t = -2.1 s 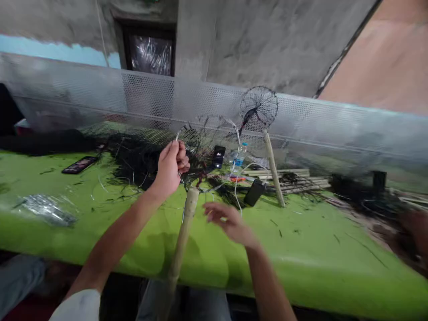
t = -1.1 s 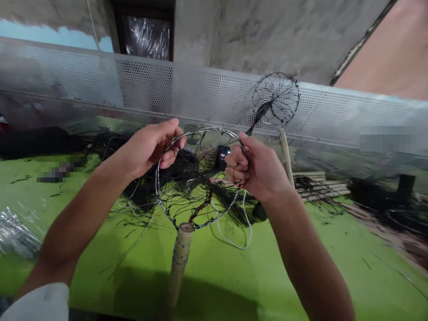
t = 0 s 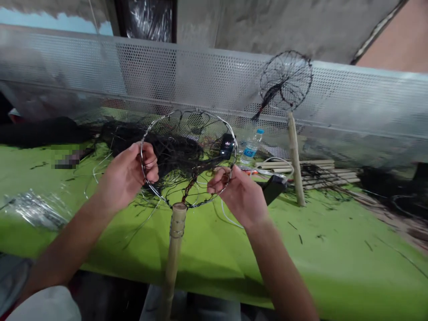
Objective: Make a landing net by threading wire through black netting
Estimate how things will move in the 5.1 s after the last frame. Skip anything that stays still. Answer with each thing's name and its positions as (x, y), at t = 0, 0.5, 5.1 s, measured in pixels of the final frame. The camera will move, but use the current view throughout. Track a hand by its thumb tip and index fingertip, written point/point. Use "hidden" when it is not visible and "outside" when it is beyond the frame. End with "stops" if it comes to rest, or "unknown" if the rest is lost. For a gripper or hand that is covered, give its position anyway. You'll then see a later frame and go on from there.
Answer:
landing net with wire hoop and bamboo handle: (179, 210) (187, 217) (188, 213)
left hand: (143, 144)/(151, 154) (144, 161)/(136, 183) (184, 215)/(185, 216)
right hand: (231, 163)/(219, 179) (237, 159)/(242, 193) unknown

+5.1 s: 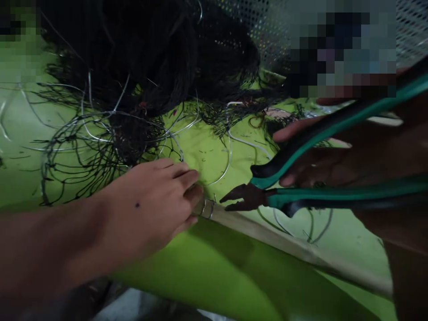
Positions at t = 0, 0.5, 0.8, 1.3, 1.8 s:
left hand: (196, 215)/(198, 209) (198, 202)/(199, 208) (195, 206)/(199, 201) (189, 206)/(194, 202) (189, 207)/(189, 205)

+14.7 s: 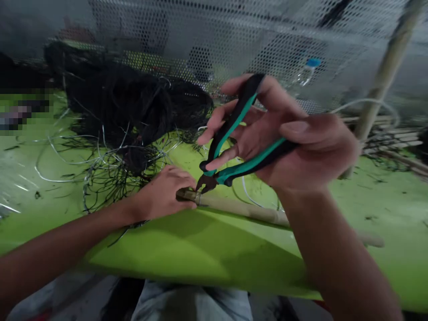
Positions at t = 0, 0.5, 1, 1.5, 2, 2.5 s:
landing net with wire hoop and bamboo handle: (194, 197) (190, 196) (192, 196) (193, 195) (193, 201) (201, 207)
green and black pliers: (242, 143) (224, 150) (203, 157) (209, 161) (222, 160) (233, 161)
left hand: (198, 205)/(195, 193) (197, 202)/(195, 194) (198, 200)/(196, 192) (197, 200)/(195, 196) (202, 206)/(205, 177) (226, 191)/(217, 180)

